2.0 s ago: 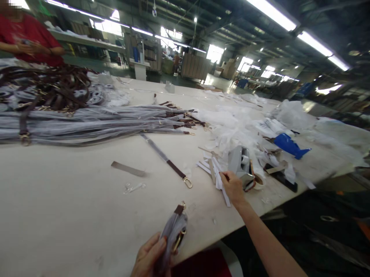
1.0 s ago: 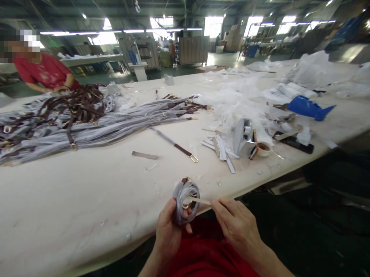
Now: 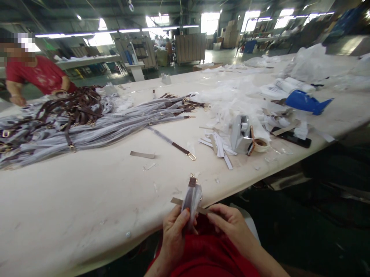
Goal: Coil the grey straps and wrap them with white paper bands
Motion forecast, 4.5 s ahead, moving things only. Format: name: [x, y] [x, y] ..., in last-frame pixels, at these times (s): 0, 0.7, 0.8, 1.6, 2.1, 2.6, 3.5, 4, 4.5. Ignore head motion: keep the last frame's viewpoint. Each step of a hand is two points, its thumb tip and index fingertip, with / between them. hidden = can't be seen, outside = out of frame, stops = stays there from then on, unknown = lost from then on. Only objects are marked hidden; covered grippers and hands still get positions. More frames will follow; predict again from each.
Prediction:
grey strap with brown ends and gold clasps: [192, 202] [197, 204] [196, 204] [199, 210] [200, 210] [197, 206] hidden hidden [188, 202]
white paper band: [200, 210] [204, 231] [206, 232] [195, 219] [196, 221] [203, 228] hidden hidden [184, 212]
left hand: [189, 210]/[192, 217] [198, 224]/[195, 204] [199, 224]/[198, 206] [193, 219]/[194, 205] [192, 225]/[195, 206] [196, 226]/[198, 205] unknown
right hand: [207, 216]/[203, 213] [213, 216]/[203, 227] [214, 222]/[202, 230] [203, 222]/[202, 235] [200, 221]/[201, 229] [212, 241]/[202, 236] [250, 145]/[246, 146] unknown

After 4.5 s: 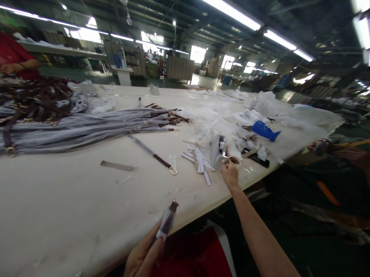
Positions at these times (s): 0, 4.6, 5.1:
grey strap with brown ends and gold clasps: [167, 222] [173, 221] [179, 218]
white paper band: [161, 235] [167, 232] [177, 232]
left hand: [161, 234]/[162, 219] [166, 234]/[166, 222] [176, 237]/[174, 212]
right hand: [221, 162]/[222, 168] [219, 170]/[219, 176] [186, 236]/[188, 248]

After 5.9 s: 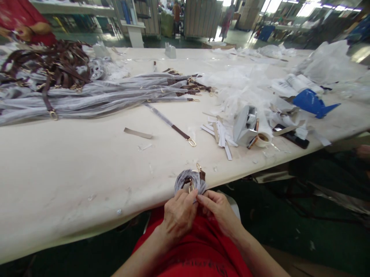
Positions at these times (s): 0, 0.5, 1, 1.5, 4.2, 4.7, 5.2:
grey strap with brown ends and gold clasps: [190, 185] [199, 190] [198, 194] [199, 194] hidden hidden hidden
white paper band: [196, 197] [197, 195] [192, 189] [193, 191] hidden hidden hidden
grey strap with brown ends and gold clasps: hidden hidden hidden hidden hidden [167, 100] [172, 130]
left hand: [195, 201]/[198, 189] [194, 198]/[195, 193] [193, 190]/[190, 188] [193, 193]/[189, 190] [159, 110]/[158, 107] [164, 102]/[163, 102] [171, 132]/[168, 136]
right hand: [197, 196]/[204, 208] [201, 199]/[200, 197] [207, 198]/[201, 197] [204, 200]/[201, 204] [199, 163]/[197, 162] [198, 142]/[201, 139] unknown

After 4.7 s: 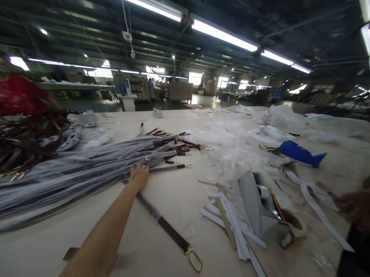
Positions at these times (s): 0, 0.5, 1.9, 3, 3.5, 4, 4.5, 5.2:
grey strap with brown ends and gold clasps: [151, 169] [153, 260] outside outside outside hidden outside hidden
left hand: [147, 172]/[147, 172] [152, 270]/[146, 276] outside outside outside unknown

